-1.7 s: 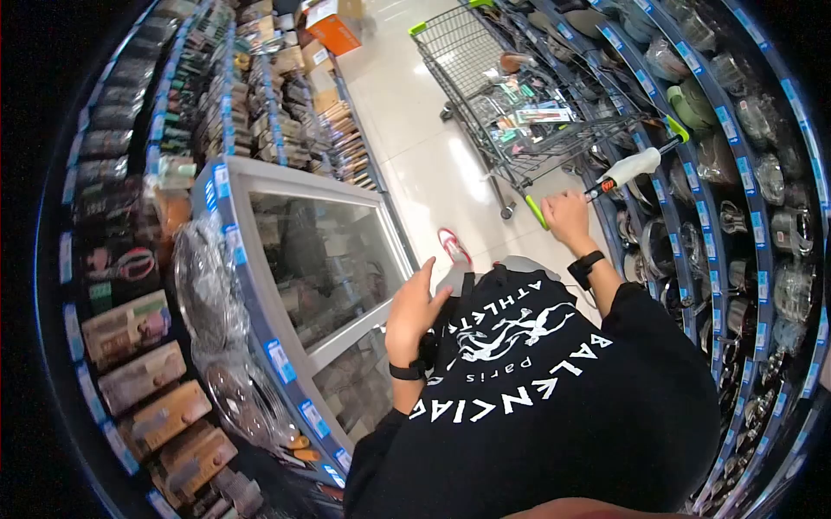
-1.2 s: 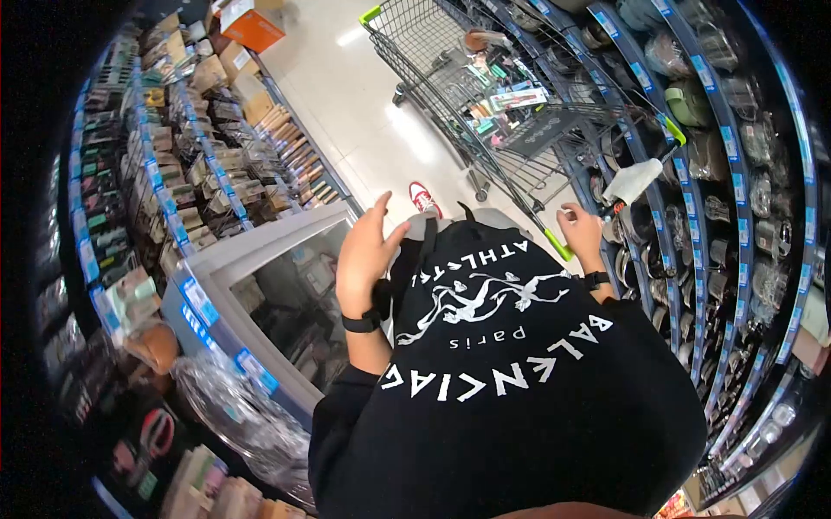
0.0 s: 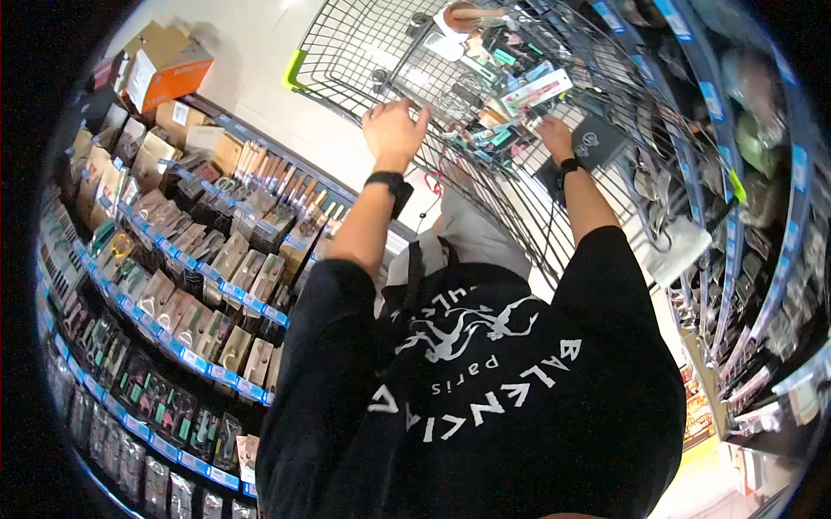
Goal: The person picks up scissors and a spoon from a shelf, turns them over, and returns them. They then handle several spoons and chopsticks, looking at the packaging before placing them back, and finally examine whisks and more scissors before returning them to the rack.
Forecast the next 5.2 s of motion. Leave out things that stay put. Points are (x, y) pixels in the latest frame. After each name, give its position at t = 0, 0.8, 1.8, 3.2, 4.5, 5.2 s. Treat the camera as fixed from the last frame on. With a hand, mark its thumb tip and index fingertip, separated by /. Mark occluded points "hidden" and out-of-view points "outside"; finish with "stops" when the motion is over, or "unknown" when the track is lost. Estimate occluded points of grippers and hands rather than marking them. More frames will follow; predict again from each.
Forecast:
black-carded scissors pack: hidden (507, 126) (209, 386) (79, 325) (115, 348) (101, 318)
brown-handled spoon in blue pack: hidden hidden hidden (94, 342) (153, 361) (108, 284)
wire shopping cart with green corners: (480, 104) (468, 88) (354, 314) stops
left hand: (425, 111)/(409, 107) (418, 102)/(410, 103) (225, 396)/(215, 373) (111, 341)/(111, 339) (143, 349)/(157, 350) (97, 274)/(112, 279)
right hand: (535, 126)/(543, 115) (536, 138)/(542, 135) (143, 396)/(128, 348) (83, 338)/(73, 309) (106, 342)/(108, 337) (92, 305)/(100, 308)

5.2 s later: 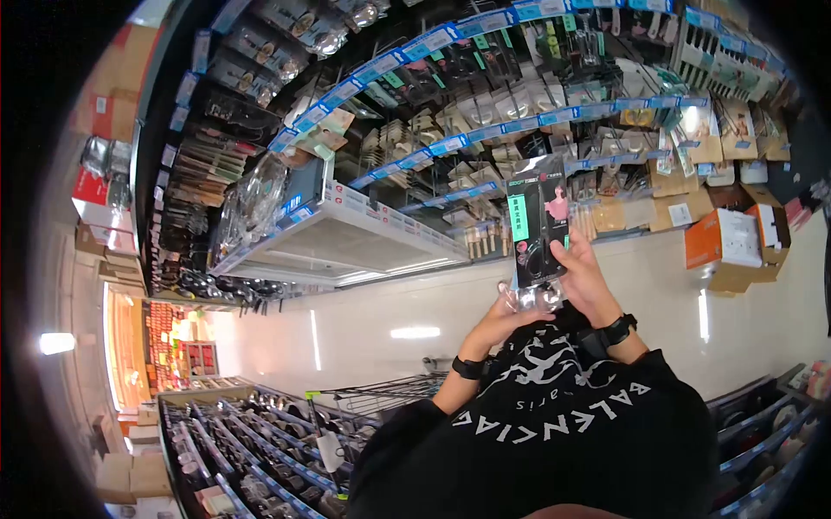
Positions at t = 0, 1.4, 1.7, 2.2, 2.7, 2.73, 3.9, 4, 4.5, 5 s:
black-carded scissors pack: (539, 223) (591, 216) (588, 212) (581, 218) (585, 216) (586, 215) (576, 182) (571, 174) (537, 123) (519, 92)
brown-handled spoon in blue pack: (530, 288) (508, 247) (509, 250) (509, 249) (511, 249) (511, 248) (499, 244) (493, 238) (458, 172) (476, 132)
left hand: (537, 310)/(538, 275) (539, 272)/(538, 255) (542, 274)/(540, 258) (540, 275)/(536, 257) (543, 273)/(539, 256) (542, 273)/(539, 256) (528, 261)/(529, 253) (522, 256)/(523, 253) (489, 181)/(492, 176) (490, 129)/(489, 119)
right hand: (553, 243)/(548, 227) (608, 232)/(597, 217) (592, 239)/(589, 216) (586, 243)/(584, 217) (590, 241)/(585, 218) (589, 241)/(585, 218) (596, 205)/(587, 184) (593, 198)/(584, 178) (554, 142)/(551, 123) (527, 114)/(528, 102)

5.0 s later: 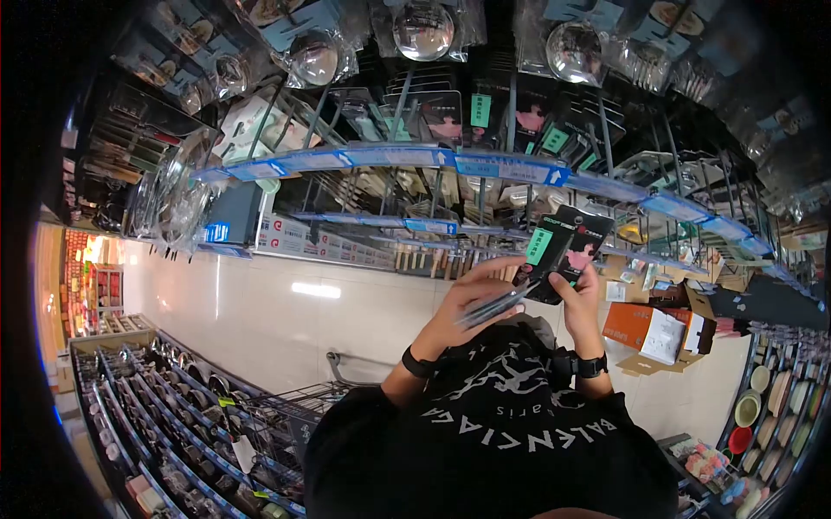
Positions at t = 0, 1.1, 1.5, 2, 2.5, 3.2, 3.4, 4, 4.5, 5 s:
black-carded scissors pack: (562, 253) (544, 179) (528, 175) (521, 154) (509, 125) (509, 125) (509, 125) hidden hidden hidden
brown-handled spoon in blue pack: (493, 306) (383, 279) (374, 319) (370, 315) (416, 223) (513, 240) (543, 260) (649, 349) (669, 403) (700, 400)
riveted black-handled spoon in blue pack: hidden hidden hidden hidden hidden hidden hidden (620, 317) (656, 392) (675, 422)
small black-handled spoon in blue pack: hidden hidden hidden hidden hidden (494, 216) (512, 237) (596, 314) (637, 396) (640, 442)
left hand: (512, 314)/(516, 295) (487, 271)/(486, 262) (478, 310)/(478, 286) (468, 305)/(469, 291) (471, 268)/(487, 250) (492, 269)/(510, 265) (515, 281)/(527, 276) (605, 347)/(605, 337) (640, 425)/(642, 409) (667, 443)/(668, 429)
right hand: (552, 274)/(560, 255) (529, 227)/(546, 204) (518, 228)/(526, 209) (500, 210)/(510, 191) (523, 186)/(531, 169) (505, 252)/(513, 230) (535, 264)/(541, 247) (640, 355)/(644, 340) (662, 413)/(665, 397) (660, 437)/(660, 422)

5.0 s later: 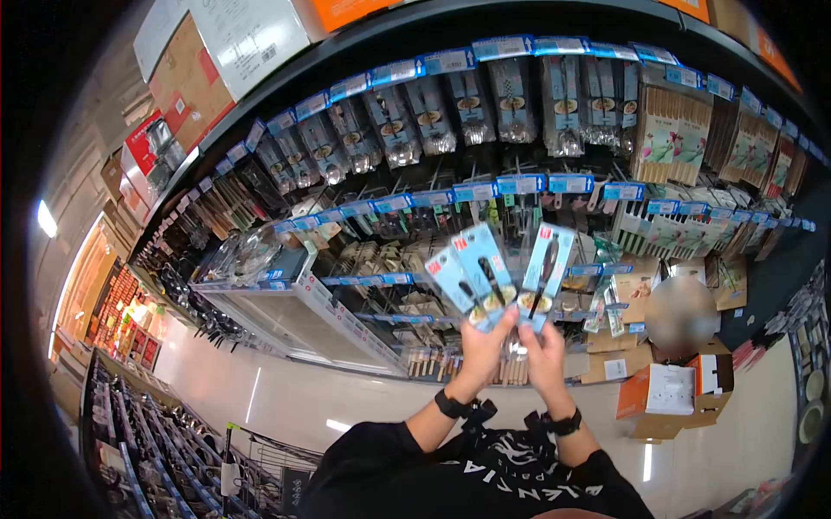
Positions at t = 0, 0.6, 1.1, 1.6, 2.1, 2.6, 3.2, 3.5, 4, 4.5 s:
brown-handled spoon in blue pack: (543, 279) (496, 240) (454, 242) (403, 260) (404, 274) (395, 283) (401, 286) (376, 269) (393, 263) (421, 207)
riveted black-handled spoon in blue pack: (488, 272) (426, 217) (393, 220) (351, 252) (334, 273) (344, 277) (371, 282) (393, 290) (411, 281) (445, 221)
small black-handled spoon in blue pack: (460, 288) (390, 235) (360, 245) (330, 270) (308, 286) (316, 285) (337, 291) (351, 304) (352, 299) (378, 240)
left hand: (513, 309)/(508, 299) (388, 268)/(422, 248) (396, 284)/(416, 280) (363, 301)/(379, 299) (339, 311)/(351, 312) (344, 320)/(357, 314) (361, 331)/(373, 331) (368, 334)/(377, 324) (378, 321)/(383, 314) (418, 264)/(420, 260)
right hand: (525, 326)/(521, 315) (461, 282)/(459, 280) (423, 280)/(422, 275) (384, 303)/(384, 297) (406, 304)/(401, 299) (400, 317)/(395, 315) (404, 327)/(400, 326) (384, 332)/(389, 328) (394, 319)/(399, 318) (431, 260)/(431, 256)

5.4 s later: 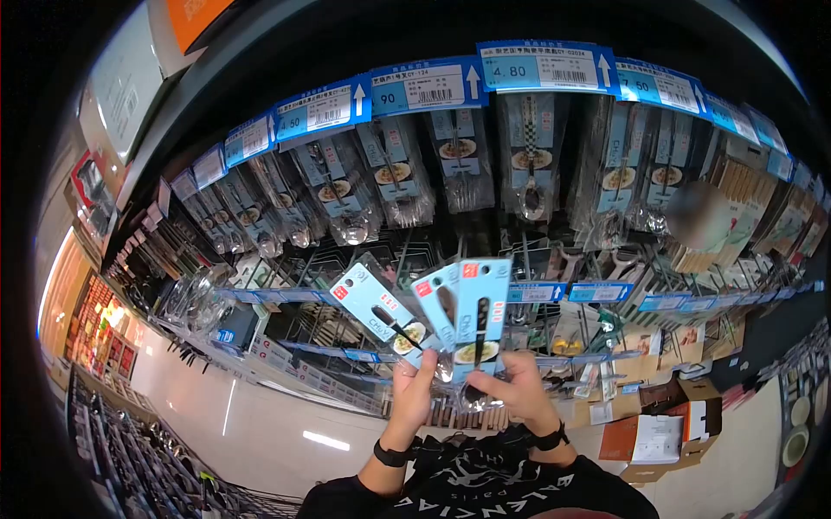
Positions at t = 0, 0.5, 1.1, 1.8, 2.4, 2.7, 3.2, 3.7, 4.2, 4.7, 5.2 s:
brown-handled spoon in blue pack: (441, 305) (413, 330) (331, 318) (262, 333) (259, 330) (240, 333) (159, 262) (160, 238) (158, 236) (158, 240) (163, 286)
riveted black-handled spoon in blue pack: (480, 324) (454, 324) (366, 320) (278, 334) (274, 335) (276, 339) (223, 268) (207, 232) (212, 208) (208, 210) (213, 221)
small black-handled spoon in blue pack: (386, 315) (368, 320) (283, 342) (248, 317) (243, 315) (220, 332) (136, 251) (130, 227) (126, 227) (126, 231) (135, 279)
left hand: (427, 351)/(442, 340) (393, 373)/(415, 354) (321, 351)/(319, 338) (263, 348)/(267, 336) (263, 344)/(265, 335) (237, 338)/(247, 333) (145, 263)/(162, 238) (139, 224)/(148, 213) (141, 223)/(147, 215) (139, 228)/(147, 218) (153, 282)/(158, 271)
right hand: (469, 377)/(466, 365) (439, 378)/(429, 375) (344, 361)/(343, 352) (273, 364)/(275, 356) (270, 366)/(275, 351) (270, 361)/(275, 356) (210, 290)/(220, 278) (188, 259)/(195, 245) (194, 236)/(200, 231) (192, 244)/(196, 238) (205, 257)/(218, 235)

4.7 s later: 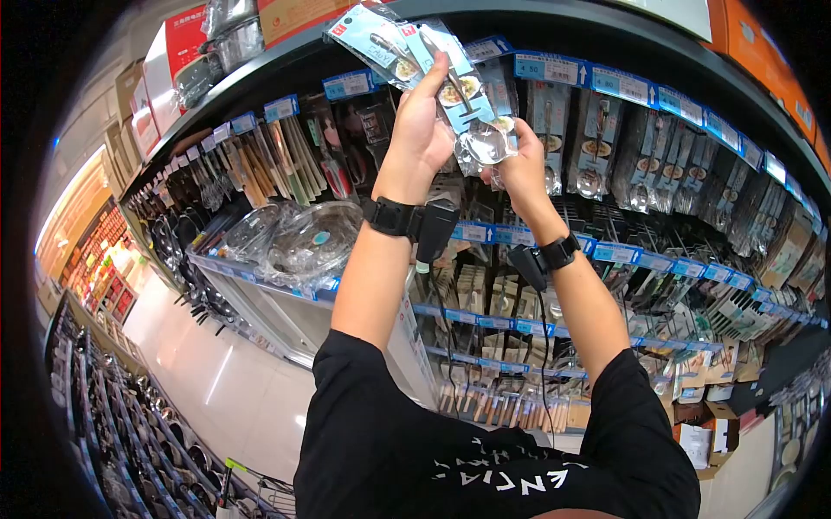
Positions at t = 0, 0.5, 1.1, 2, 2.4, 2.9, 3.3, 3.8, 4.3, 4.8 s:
brown-handled spoon in blue pack: (460, 93) (434, 158) (518, 275) (536, 282) (507, 257) (486, 206) (465, 169) (455, 156) stops
riveted black-handled spoon in blue pack: (501, 110) (490, 125) stops
small black-handled spoon in blue pack: (384, 49) (357, 124) (454, 247) (461, 255) (452, 205) (449, 156) (432, 124) (426, 122) stops
left hand: (439, 57)/(454, 58) (415, 142)/(430, 134) (475, 280)/(490, 271) (483, 297)/(479, 275) (455, 235)/(461, 230) (402, 162)/(414, 155) (360, 77)/(387, 68) (357, 73)/(388, 66) (353, 74)/(388, 68) (375, 76)/(394, 62)
right hand: (491, 132)/(489, 129) (505, 156)/(517, 142) (529, 259)/(519, 266) (555, 254)/(543, 252) (517, 232)/(508, 230) (461, 201)/(458, 201) (441, 161)/(441, 161) (431, 148)/(430, 148) stops

